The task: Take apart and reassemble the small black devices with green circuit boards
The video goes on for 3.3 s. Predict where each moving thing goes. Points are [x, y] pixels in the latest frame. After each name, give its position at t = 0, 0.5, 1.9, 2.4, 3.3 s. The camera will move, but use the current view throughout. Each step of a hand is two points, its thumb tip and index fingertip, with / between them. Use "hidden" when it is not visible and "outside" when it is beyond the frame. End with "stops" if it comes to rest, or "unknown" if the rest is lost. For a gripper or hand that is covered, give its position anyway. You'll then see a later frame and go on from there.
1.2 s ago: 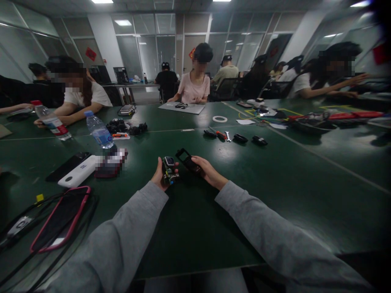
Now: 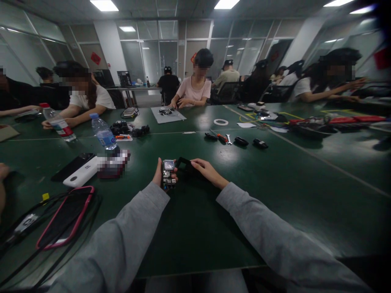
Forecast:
green circuit board assembly: [169, 173] [167, 170] [187, 160] [184, 159] [202, 157]
left hand: [161, 158]/[175, 160] [160, 157]/[172, 159] [184, 167]/[178, 151] [152, 152]/[152, 149] [161, 158]/[160, 153]
right hand: [192, 163]/[188, 162] [192, 164]/[188, 165] [182, 167]/[193, 150] [182, 165]/[184, 148] [198, 164]/[199, 149]

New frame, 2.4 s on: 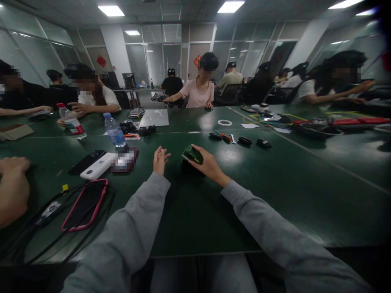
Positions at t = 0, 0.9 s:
green circuit board assembly: [193, 155] [210, 154]
left hand: [163, 149]/[162, 146] [170, 155]/[169, 151]
right hand: [191, 161]/[193, 145] [205, 160]/[206, 147]

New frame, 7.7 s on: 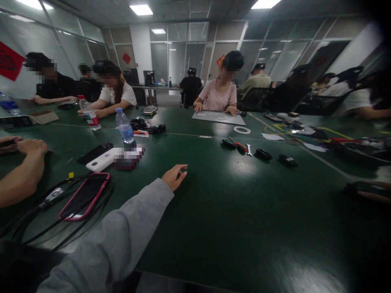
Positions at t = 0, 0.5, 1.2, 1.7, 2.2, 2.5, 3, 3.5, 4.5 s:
green circuit board assembly: hidden [313, 159] [182, 171] [182, 176] [194, 167] [192, 167] [192, 166] hidden hidden
black plastic device casing: hidden [310, 163] [186, 174] [188, 176] [200, 169] [198, 170] [198, 169] [191, 172] [190, 172]
left hand: [186, 173]/[187, 165] [186, 170]/[187, 164] [183, 163]/[180, 160] [185, 165]/[185, 158] [186, 164]/[189, 163] [191, 171]/[190, 166] [191, 172]/[189, 167] [190, 170]/[188, 166] [186, 166]/[186, 165]

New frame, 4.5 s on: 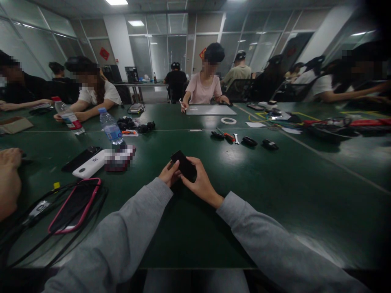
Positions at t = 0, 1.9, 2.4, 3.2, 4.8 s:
black plastic device casing: [184, 166] [179, 167] [181, 166] [198, 159] [195, 168]
left hand: [179, 161]/[179, 160] [172, 156]/[182, 158] [174, 157]/[178, 156] [167, 156]/[179, 157] [165, 151]/[178, 154]
right hand: [184, 176]/[187, 158] [179, 178]/[186, 157] [186, 171]/[189, 156] [204, 155]/[197, 155] [198, 162]/[194, 156]

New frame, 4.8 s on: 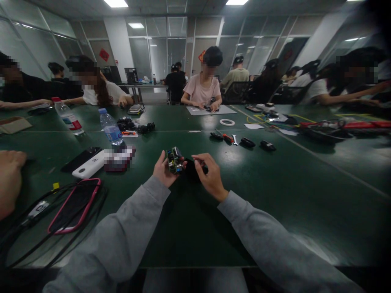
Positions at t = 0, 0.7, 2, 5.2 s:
green circuit board assembly: [175, 161] [190, 159] [198, 157] [270, 139]
black plastic device casing: [194, 168] hidden [191, 170] [271, 144]
right hand: [198, 163]/[194, 157] [186, 172]/[193, 151] [195, 160]/[200, 150] [254, 144]/[268, 136]

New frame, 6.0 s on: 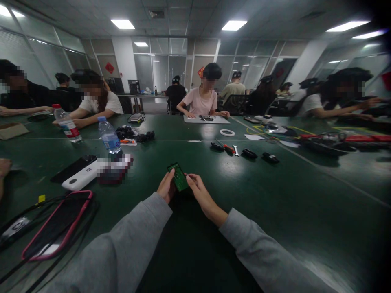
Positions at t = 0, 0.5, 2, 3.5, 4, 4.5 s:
black plastic device casing: [183, 181] [187, 177] [186, 175] [202, 170] [196, 171] [194, 173]
left hand: [174, 169]/[180, 170] [176, 170]/[185, 170] [184, 176]/[179, 170] [182, 175]/[176, 168] stops
right hand: [188, 177]/[187, 176] [188, 178]/[187, 172] [186, 180]/[190, 169] [202, 168]/[203, 163] [198, 171]/[200, 166] [200, 169]/[199, 168]

